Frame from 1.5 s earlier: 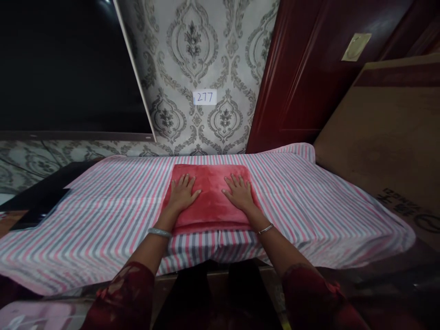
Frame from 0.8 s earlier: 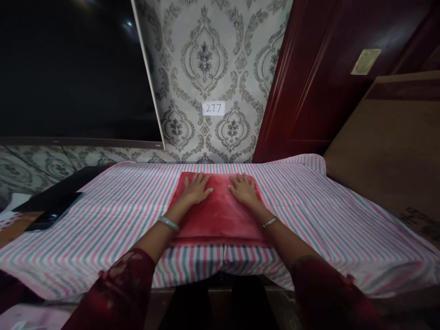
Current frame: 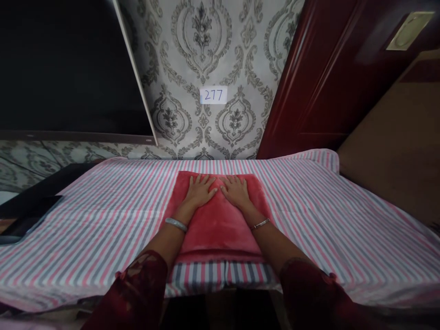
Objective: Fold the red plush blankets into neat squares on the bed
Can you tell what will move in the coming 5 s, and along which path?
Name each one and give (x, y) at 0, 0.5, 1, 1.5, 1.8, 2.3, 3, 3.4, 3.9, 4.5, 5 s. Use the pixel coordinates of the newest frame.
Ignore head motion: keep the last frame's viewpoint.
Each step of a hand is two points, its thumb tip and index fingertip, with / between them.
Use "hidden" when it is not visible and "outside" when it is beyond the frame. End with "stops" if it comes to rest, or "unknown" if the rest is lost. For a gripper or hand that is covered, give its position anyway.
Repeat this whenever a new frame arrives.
left hand: (216, 189)/(214, 179) (202, 182)/(193, 175) (202, 181)/(194, 176) (202, 182)/(195, 176) (203, 180)/(194, 172) unknown
right hand: (222, 186)/(221, 178) (221, 186)/(221, 178) (237, 181)/(238, 177) (237, 182)/(239, 177) (238, 185)/(240, 178) (224, 217)/(223, 200) (230, 219)/(230, 203) unknown

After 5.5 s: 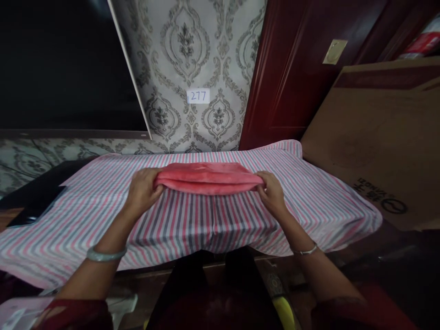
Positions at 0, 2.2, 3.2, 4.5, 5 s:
folded red plush blanket: (208, 178) (205, 205) stops
left hand: (160, 184)/(164, 172) (170, 181)/(167, 183) (173, 200)/(170, 197) (156, 244)/(159, 243) (150, 245)/(149, 251)
right hand: (258, 185)/(252, 175) (230, 179)/(230, 172) (218, 178)/(221, 171) stops

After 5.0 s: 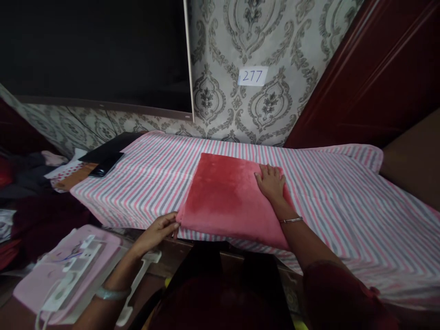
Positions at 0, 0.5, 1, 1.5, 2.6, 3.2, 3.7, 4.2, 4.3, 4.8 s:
left hand: (183, 221)/(181, 225) (189, 212)/(194, 205) (194, 195)/(197, 194) (204, 182)/(197, 182) (212, 158)/(206, 159) (211, 158)/(207, 157) unknown
right hand: (257, 172)/(261, 165) (257, 172)/(261, 165) (257, 172)/(260, 165) (257, 172)/(260, 165) (256, 168)/(260, 161) (269, 169)/(270, 161) (284, 175)/(279, 183) (281, 176)/(279, 178) (281, 172)/(280, 174) (279, 168)/(278, 167)

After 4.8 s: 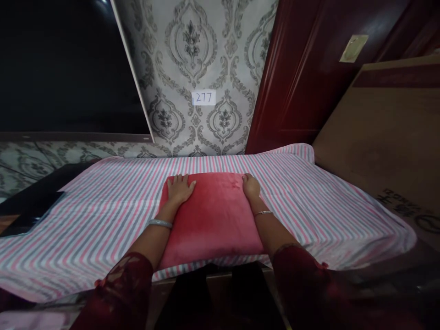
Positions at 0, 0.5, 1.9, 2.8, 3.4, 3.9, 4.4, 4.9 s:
folded red plush blanket: (212, 214) (211, 213) (211, 213) (210, 213) (211, 214) (217, 186) (210, 207) (211, 204)
left hand: (193, 181)/(186, 176) (194, 182)/(187, 176) (190, 234)/(190, 213) (166, 260)/(164, 233) (156, 242)/(165, 220) (149, 185)/(146, 186) (178, 172)/(174, 167) (186, 198)/(183, 186)
right hand: (244, 176)/(244, 175) (235, 173)/(238, 166) (244, 212)/(241, 199) (260, 251)/(262, 224) (264, 229)/(259, 211) (282, 180)/(281, 180) (244, 171)/(246, 166) (239, 194)/(240, 184)

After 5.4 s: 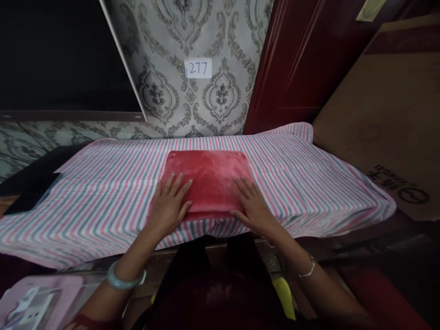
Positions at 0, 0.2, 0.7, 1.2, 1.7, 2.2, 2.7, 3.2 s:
folded red plush blanket: (207, 182) (207, 182) (207, 182) (206, 183) (218, 190) (218, 196) (220, 203) (216, 204)
left hand: (189, 200)/(192, 183) (191, 204)/(192, 188) (170, 218)/(171, 199) (155, 217)/(167, 200) (179, 225)/(189, 212) (184, 241)/(198, 229) (189, 179)/(194, 177) (204, 162)/(202, 167)
right hand: (231, 208)/(229, 184) (238, 210)/(234, 191) (247, 215)/(246, 195) (258, 212)/(246, 194) (284, 183)/(286, 175) (262, 219)/(245, 224) (243, 215)/(239, 212) (241, 216)/(238, 210)

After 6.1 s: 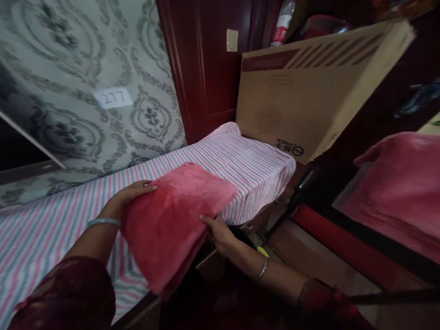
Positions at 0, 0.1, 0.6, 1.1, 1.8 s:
folded red plush blanket: (176, 218) (177, 219) (174, 201) (179, 215) (186, 220)
right hand: (200, 216)/(202, 209) (199, 216)/(202, 208) (201, 173)/(200, 169) (196, 173)/(199, 172) (192, 182)/(190, 169)

